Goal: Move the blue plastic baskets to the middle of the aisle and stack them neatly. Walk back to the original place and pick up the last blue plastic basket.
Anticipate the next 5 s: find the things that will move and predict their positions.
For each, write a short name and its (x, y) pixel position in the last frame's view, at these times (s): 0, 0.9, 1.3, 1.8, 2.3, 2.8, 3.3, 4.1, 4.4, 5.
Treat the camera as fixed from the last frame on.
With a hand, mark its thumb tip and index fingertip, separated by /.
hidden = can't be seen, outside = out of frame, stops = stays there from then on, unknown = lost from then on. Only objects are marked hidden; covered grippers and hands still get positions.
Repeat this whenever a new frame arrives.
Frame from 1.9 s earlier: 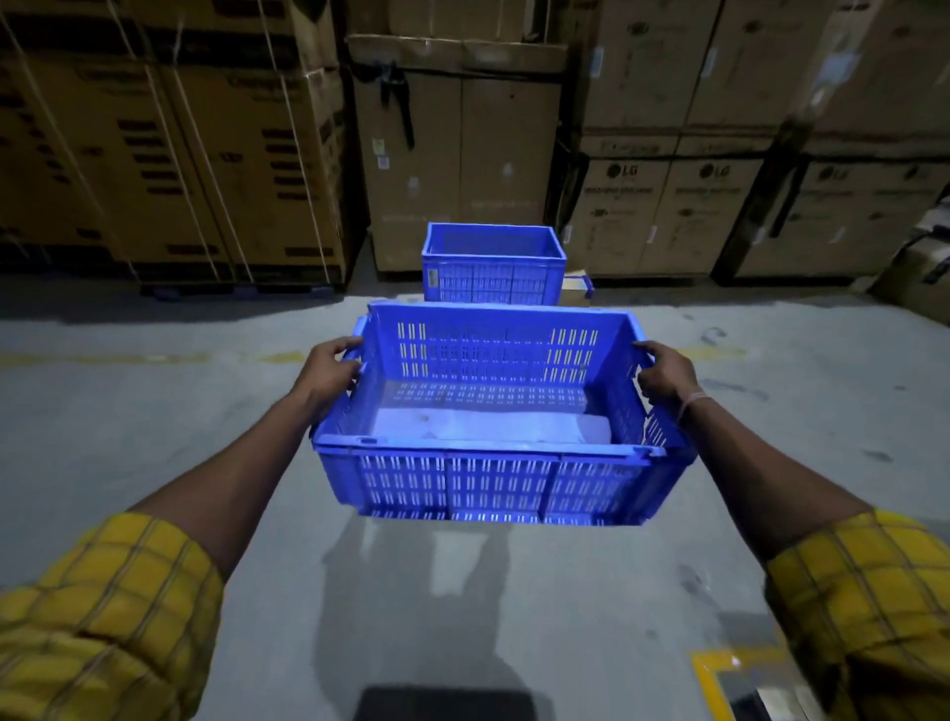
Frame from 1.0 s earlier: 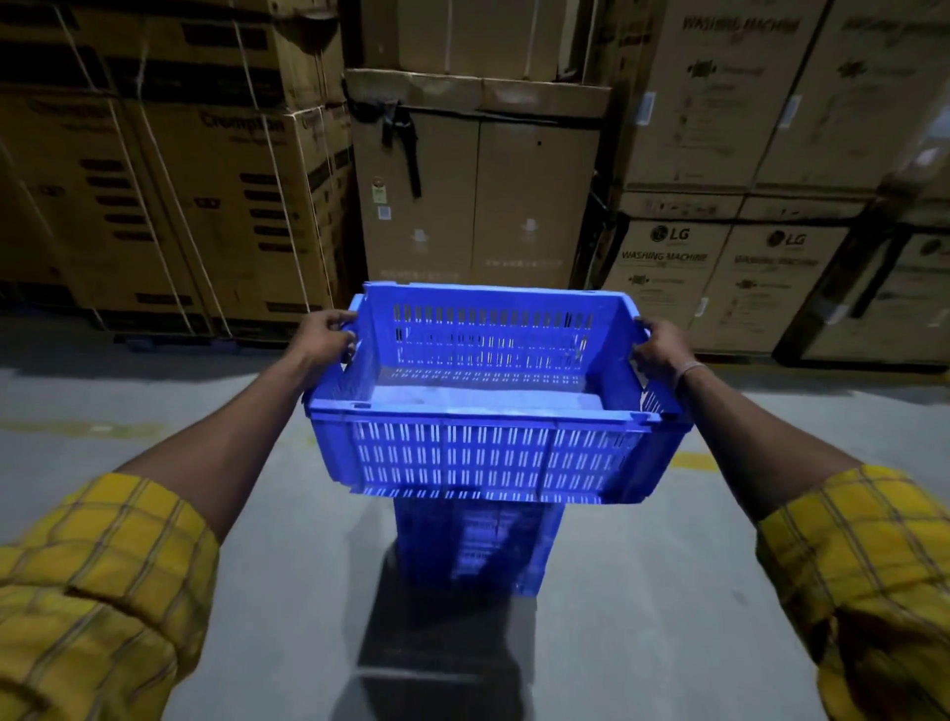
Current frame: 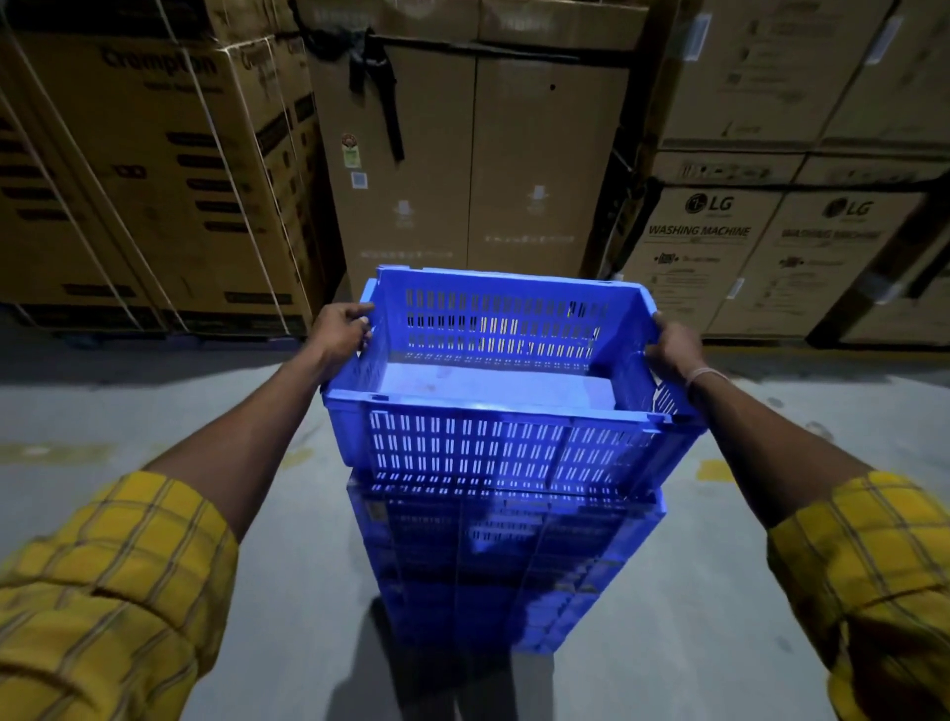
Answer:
blue slotted plastic basket: (505, 389) (516, 400) (515, 397) (513, 398) (510, 397) (513, 399) (521, 399) (560, 417) stops
left hand: (357, 324)/(365, 312) (368, 327)/(375, 323) (368, 329)/(380, 318) (395, 336)/(379, 298) (406, 353)/(381, 304) (407, 361)/(383, 304) (400, 357)/(373, 307) (255, 633)/(160, 588) outside unknown
right hand: (651, 351)/(650, 331) (661, 363)/(673, 322) (660, 363)/(671, 319) (642, 342)/(677, 300) (632, 375)/(666, 322) (617, 376)/(656, 322) (615, 364)/(651, 320) (457, 469)/(466, 395) (326, 641)/(338, 518) unknown

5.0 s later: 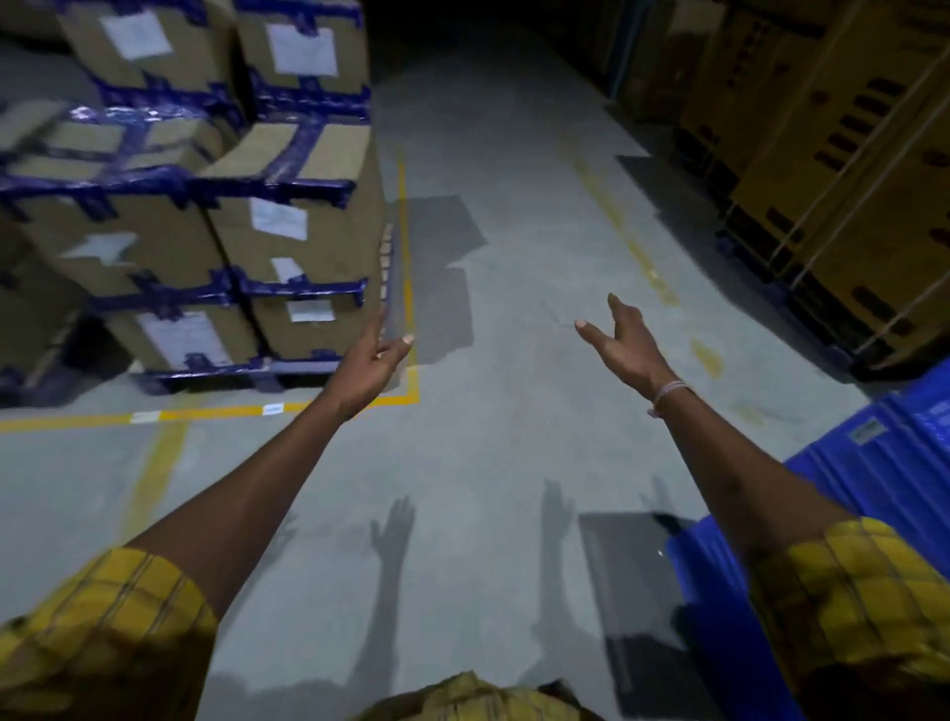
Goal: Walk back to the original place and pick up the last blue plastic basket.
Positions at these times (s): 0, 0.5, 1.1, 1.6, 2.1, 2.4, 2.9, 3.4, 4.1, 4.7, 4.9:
left hand: (414, 336)/(384, 302) (49, 445)/(1, 416) outside outside outside outside outside outside outside outside outside
right hand: (580, 322)/(612, 298) (258, 346)/(293, 312) outside outside outside outside outside outside outside outside outside

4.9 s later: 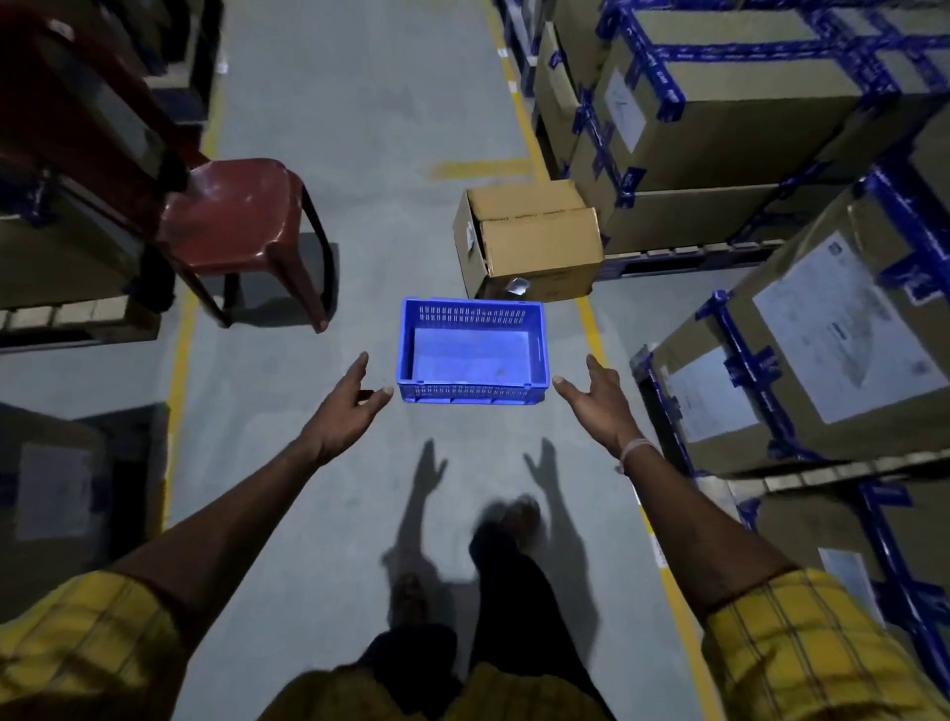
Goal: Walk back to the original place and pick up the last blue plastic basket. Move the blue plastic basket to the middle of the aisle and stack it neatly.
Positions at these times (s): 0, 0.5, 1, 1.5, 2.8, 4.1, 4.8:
blue slotted plastic basket: (472, 352) (472, 352) (470, 351) (473, 352) (550, 302) (675, 603) outside
left hand: (392, 387)/(364, 351) (438, 301)/(416, 281) (430, 333)/(414, 318) (405, 336)/(409, 318) (415, 229)/(435, 185) (611, 387)/(683, 379) outside
right hand: (558, 375)/(590, 354) (550, 306)/(573, 293) (526, 344)/(539, 324) (544, 349)/(547, 329) (710, 330)/(723, 292) outside unknown

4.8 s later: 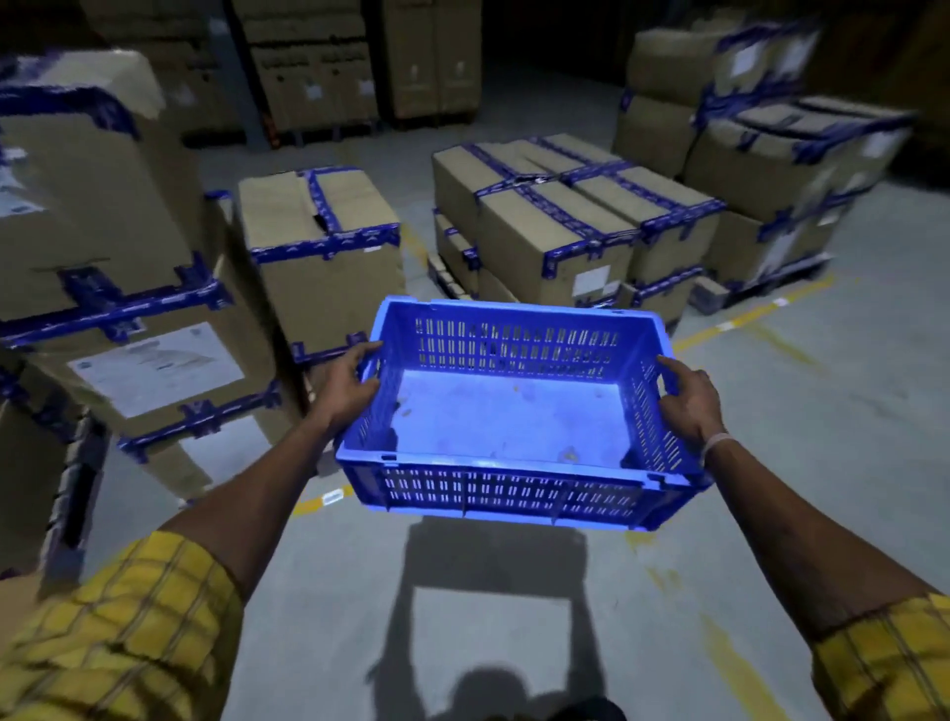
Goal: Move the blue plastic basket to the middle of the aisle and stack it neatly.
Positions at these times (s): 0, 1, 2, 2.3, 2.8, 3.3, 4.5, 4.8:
blue slotted plastic basket: (514, 416) (857, 346) outside outside outside outside outside outside
left hand: (375, 382)/(382, 348) (740, 275)/(756, 255) outside outside outside outside outside outside
right hand: (669, 400)/(663, 363) outside outside outside outside outside outside outside

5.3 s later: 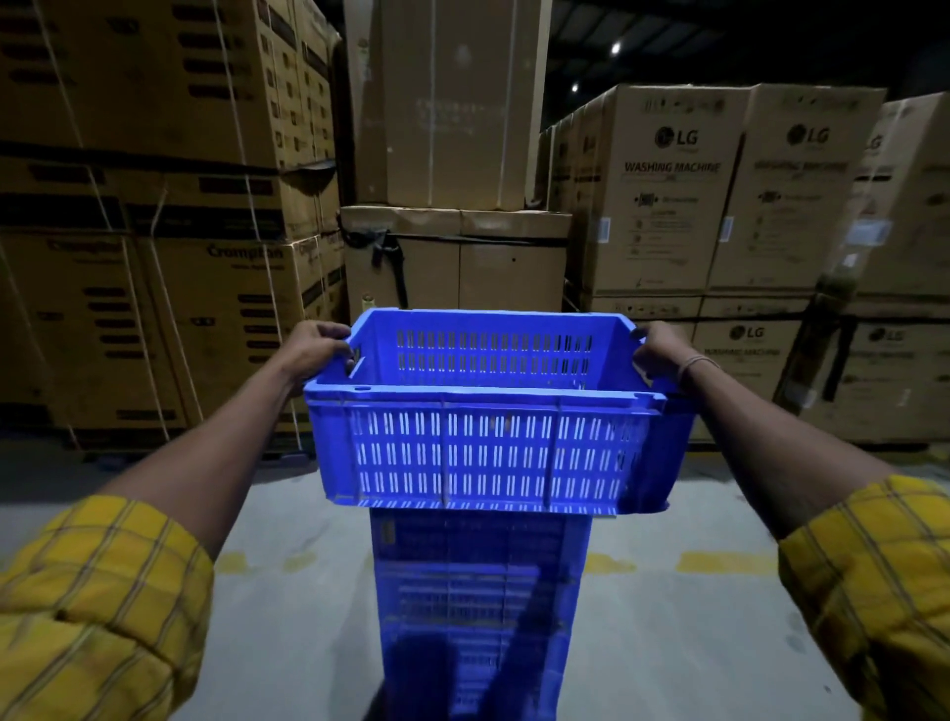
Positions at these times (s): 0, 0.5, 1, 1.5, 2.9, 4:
blue slotted plastic basket: (497, 406) (487, 364) stops
left hand: (345, 354)/(352, 335) (380, 326)/(384, 315) (384, 324)/(385, 311) (384, 324)/(383, 324) (414, 321)/(398, 300) (432, 318)/(403, 317)
right hand: (645, 361)/(633, 344) (591, 333)/(588, 330) (589, 330)/(591, 330) (591, 335)/(592, 334) (541, 325)/(576, 334) (552, 334)/(584, 323)

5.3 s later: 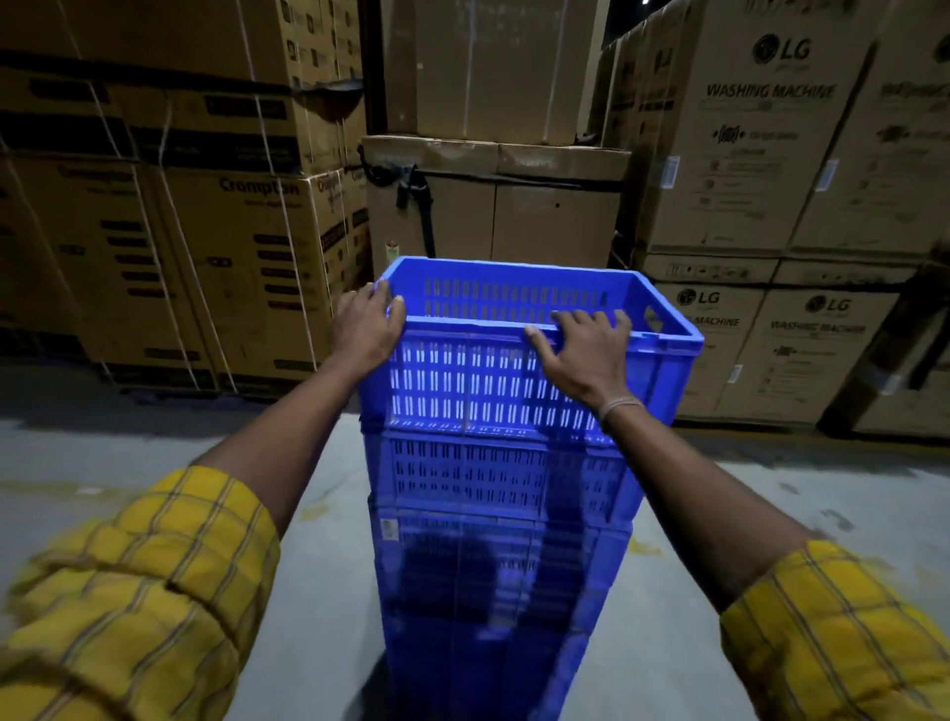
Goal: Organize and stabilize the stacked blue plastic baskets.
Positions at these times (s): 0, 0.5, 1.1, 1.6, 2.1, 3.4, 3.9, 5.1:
blue slotted plastic basket: (527, 348) (488, 348) (466, 351) (457, 371) (460, 376) (515, 366) (512, 365) (502, 349)
left hand: (399, 296)/(384, 282) (373, 321)/(357, 278) (370, 410)/(357, 380) (367, 458)/(359, 431) (375, 491)/(363, 468) (629, 384)/(634, 327) (619, 387)/(630, 326) (513, 347)/(506, 296)
right hand: (532, 326)/(559, 328) (395, 348)/(445, 325) (355, 343)/(401, 324) (342, 344)/(389, 318) (340, 351)/(391, 308) (612, 450)/(634, 452) (596, 498)/(611, 504) (608, 338)/(630, 305)

